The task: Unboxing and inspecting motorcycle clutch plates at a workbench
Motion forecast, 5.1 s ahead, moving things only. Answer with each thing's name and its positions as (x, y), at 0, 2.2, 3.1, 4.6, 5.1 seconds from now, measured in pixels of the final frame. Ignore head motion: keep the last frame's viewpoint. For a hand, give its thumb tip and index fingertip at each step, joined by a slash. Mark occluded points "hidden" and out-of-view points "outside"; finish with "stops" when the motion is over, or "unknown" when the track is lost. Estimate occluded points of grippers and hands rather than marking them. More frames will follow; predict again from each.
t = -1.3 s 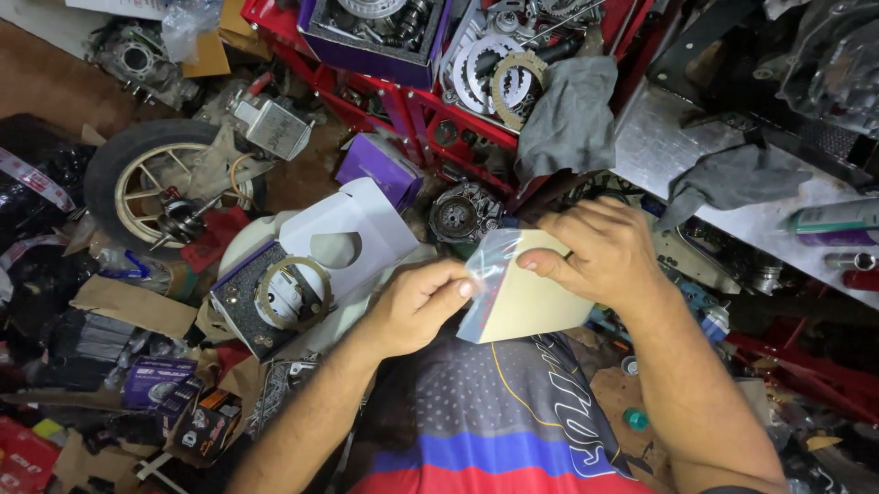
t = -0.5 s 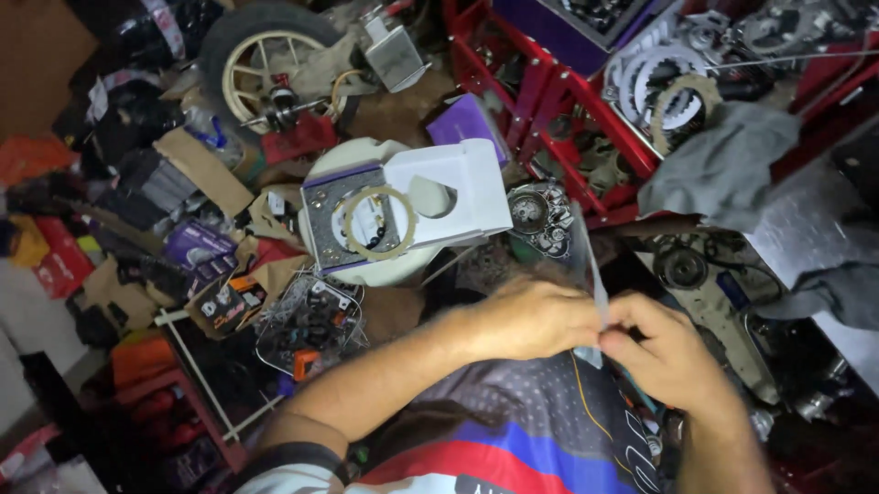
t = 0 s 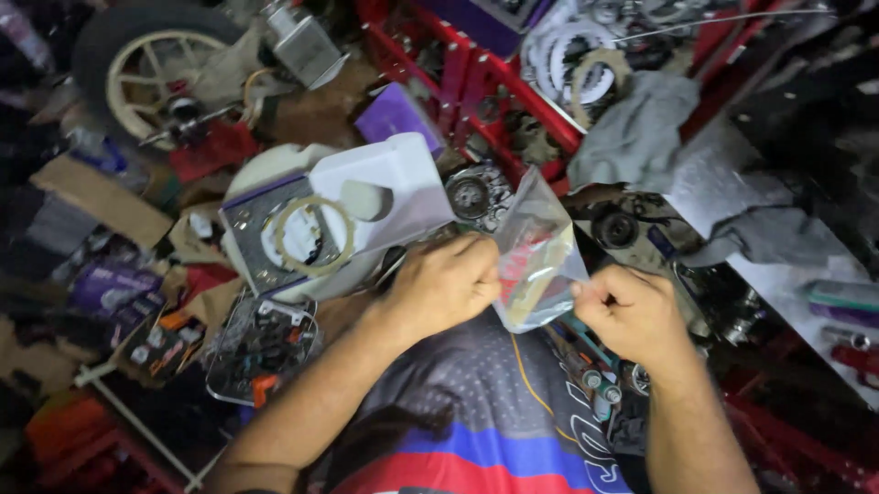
tan friction clutch plate: hidden (518, 268) (306, 230) (317, 281) hidden
stack of clutch plates: (574, 66) (574, 66) (575, 48) (503, 72) (212, 271)
tan friction clutch plate: (600, 88) (600, 88) (589, 69) hidden (232, 272)
left hand: (481, 270)/(476, 275) (496, 248)/(491, 250) (282, 228)/(266, 208) (317, 281)/(278, 247) (216, 289)/(244, 272)
right hand: (578, 288)/(592, 300) (672, 383)/(680, 373) (551, 95)/(579, 87) (492, 123)/(511, 85) (230, 323)/(209, 283)

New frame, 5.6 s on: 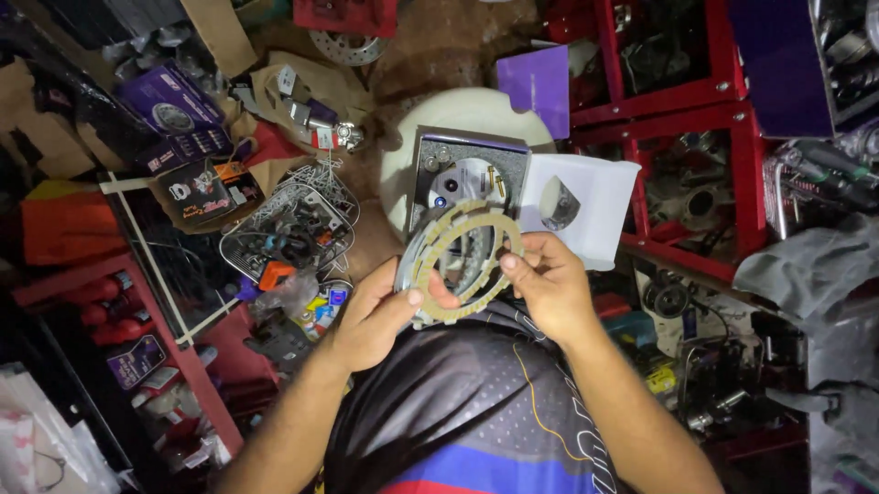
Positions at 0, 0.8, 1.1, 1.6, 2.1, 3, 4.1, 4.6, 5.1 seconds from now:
stack of clutch plates: (450, 261) (417, 231) (465, 260) (460, 227) (371, 220) (448, 253) (353, 166) (412, 213) (446, 265)
tan friction clutch plate: (467, 263) (505, 210) (508, 206) (508, 206) (508, 206) (508, 206) (503, 219) (481, 277) (474, 286)
toothed steel clutch plate: hidden hidden hidden hidden (515, 222) (509, 208) (503, 220) (484, 278) (599, 296)
tan friction clutch plate: hidden (420, 232) (468, 262) (478, 271) (382, 257) (450, 295) (380, 213) (420, 240) hidden
left hand: (430, 297)/(445, 291) (363, 263)/(392, 259) (414, 281)/(445, 279) (419, 262)/(436, 253) (369, 270)/(359, 235) (423, 294)/(425, 269) (364, 244)/(362, 217) (414, 283)/(408, 238) (426, 315)/(422, 269)
right hand: (508, 259)/(512, 245) (523, 218)/(552, 199) (523, 247)/(524, 219) (528, 280)/(527, 265) (550, 229)/(552, 221) (511, 286)/(500, 278) (550, 226)/(546, 228) (537, 278)/(528, 272) (661, 264)/(639, 277)

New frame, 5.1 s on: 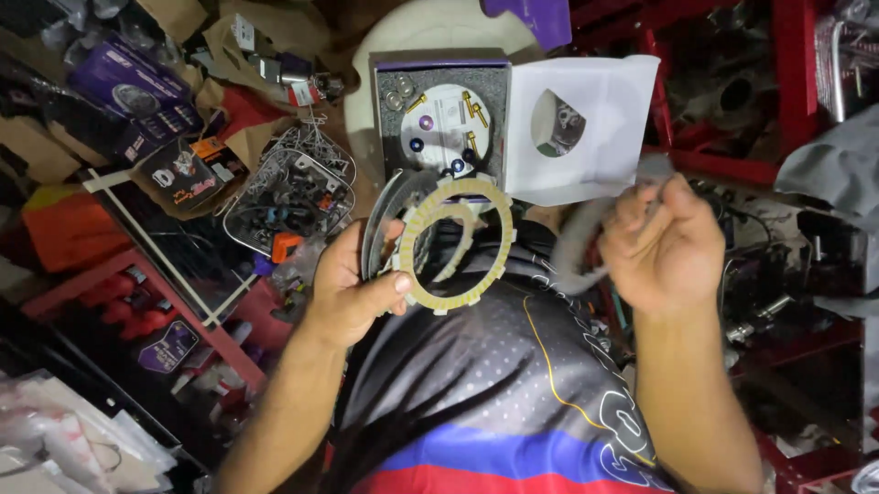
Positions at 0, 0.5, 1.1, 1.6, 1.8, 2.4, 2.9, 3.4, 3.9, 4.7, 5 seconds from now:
stack of clutch plates: (405, 231) (408, 225) (399, 232) (413, 230) (406, 230) (419, 206) (411, 193) (351, 189) (377, 226) (349, 200) (426, 213)
tan friction clutch plate: (456, 244) (462, 253) (508, 333) (489, 301) (488, 302) (496, 277) (481, 254) (505, 178) (492, 155) hidden hidden
toothed steel clutch plate: (604, 233) (646, 331) (654, 377) (631, 402) (647, 365) (610, 289) (548, 252) (508, 178) (492, 151) hidden hidden
tan friction clutch plate: hidden hidden hidden hidden hidden hidden hidden hidden (406, 252) (491, 154) (492, 146)
left hand: (410, 282)/(401, 231) (396, 276)/(397, 221) (372, 261)/(393, 202) (429, 313)/(418, 237) (426, 315)/(417, 246) (435, 289)/(432, 221) (424, 283)/(419, 201) (366, 245)/(359, 194) (350, 263)/(362, 217) (337, 231)/(358, 194) (386, 238)/(410, 210)
right hand: (680, 184)/(654, 203) (565, 245)/(526, 231) (591, 263)/(537, 297) (605, 284)/(557, 282) (684, 234)/(611, 248) (661, 230)/(641, 246) (611, 194)/(593, 214) (562, 139)/(548, 125) (534, 122)/(541, 97) (536, 134)/(548, 116) (487, 186)/(486, 173)

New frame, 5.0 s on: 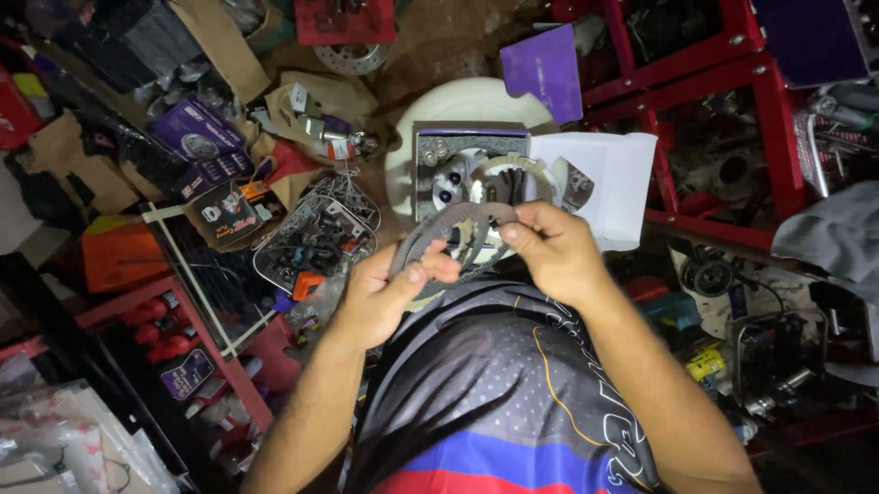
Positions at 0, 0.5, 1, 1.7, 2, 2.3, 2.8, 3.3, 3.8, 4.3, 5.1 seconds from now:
tan friction clutch plate: hidden hidden hidden (393, 243) (436, 259) (420, 236) (409, 226) (497, 198) (482, 202) (451, 214) hidden
stack of clutch plates: (453, 247) (393, 228) (456, 258) hidden hidden hidden hidden (497, 201) (481, 205) (451, 217) hidden
toothed steel clutch plate: (460, 242) (512, 199) (506, 193) (506, 193) (506, 193) (506, 193) hidden hidden hidden hidden hidden
toothed steel clutch plate: hidden (392, 229) (455, 259) (536, 204) (565, 268) (568, 271) (541, 216) hidden hidden hidden hidden
tan friction clutch plate: hidden hidden hidden hidden (450, 255) (491, 230) (507, 186) hidden hidden hidden hidden
left hand: (420, 263)/(441, 242) (363, 244)/(392, 223) (407, 258)/(445, 247) (373, 259)/(371, 198) (404, 270)/(422, 224) (380, 226)/(397, 201) (349, 209)/(373, 195) (477, 170)/(471, 153) (455, 204)/(457, 161) (421, 206)/(425, 171) unknown
right hand: (507, 228)/(507, 217) (544, 193)/(551, 196) (494, 245)/(501, 223) (590, 208)/(577, 210) (517, 229)/(532, 220) (542, 204)/(541, 208) (547, 185)/(566, 162) (542, 170)/(551, 153) (508, 197)/(525, 166) (471, 212)/(480, 181) (655, 316)/(634, 318)

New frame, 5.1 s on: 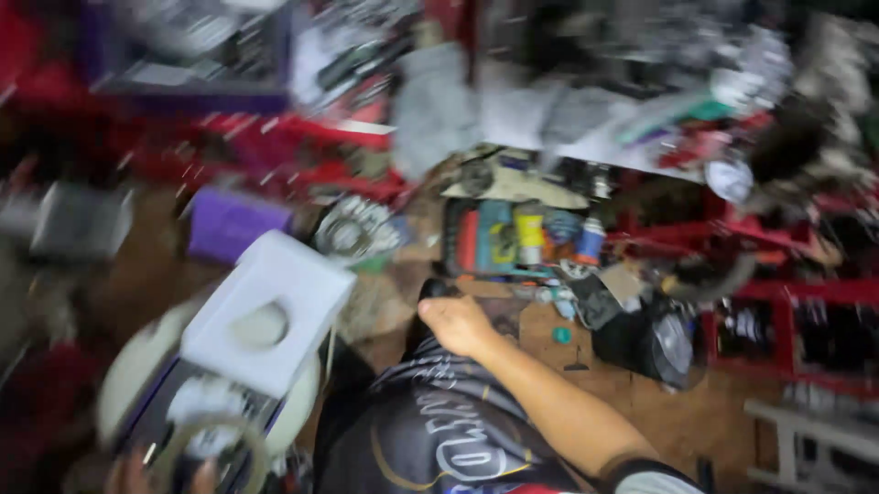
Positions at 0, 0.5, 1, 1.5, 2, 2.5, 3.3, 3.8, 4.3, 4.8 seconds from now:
black oil bottle with red and white label: hidden hidden (708, 157) (736, 165) (643, 202) (555, 190) (503, 243) (510, 248) (590, 254) (640, 255)
tan friction clutch plate: hidden hidden hidden (244, 439) (244, 439) (244, 439) (244, 441) (243, 448) (421, 301) (541, 279)
right hand: (422, 305)/(424, 314) (627, 222)/(623, 227) (690, 167)/(703, 166) (725, 163)/(752, 163) (611, 234)/(623, 229) (551, 216)/(533, 219) (516, 267)/(497, 238) (534, 258)/(507, 242) (606, 272)/(619, 210) (639, 271)/(684, 223)

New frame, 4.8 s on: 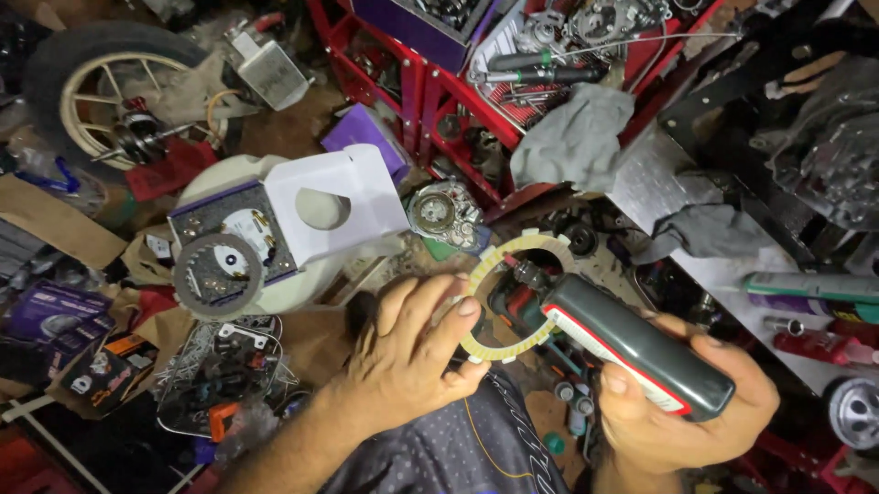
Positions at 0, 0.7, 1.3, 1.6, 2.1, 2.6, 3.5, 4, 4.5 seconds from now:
black oil bottle with red and white label: (635, 346) (616, 369) (604, 380) (601, 384) (581, 404) (584, 407) (589, 399) (588, 399) (587, 411)
tan friction clutch plate: (519, 298) (511, 306) (507, 304) (506, 303) (506, 299) (505, 295) (512, 285) (511, 282) (503, 279)
left hand: (465, 343)/(469, 304) (464, 355)/(461, 321) (468, 355)/(457, 322) (467, 354)/(453, 320) (462, 344)/(447, 312) (450, 342)/(449, 308) (457, 332)/(460, 292) (458, 327)/(458, 288) (448, 329)/(450, 287)
right hand: (619, 357)/(709, 349) (581, 407)/(680, 378) (574, 417)/(669, 386) (566, 410)/(662, 383) (559, 439)/(638, 396) (566, 444)/(634, 392) (573, 441)/(640, 378) (571, 451)/(637, 381) (573, 448)/(631, 390)

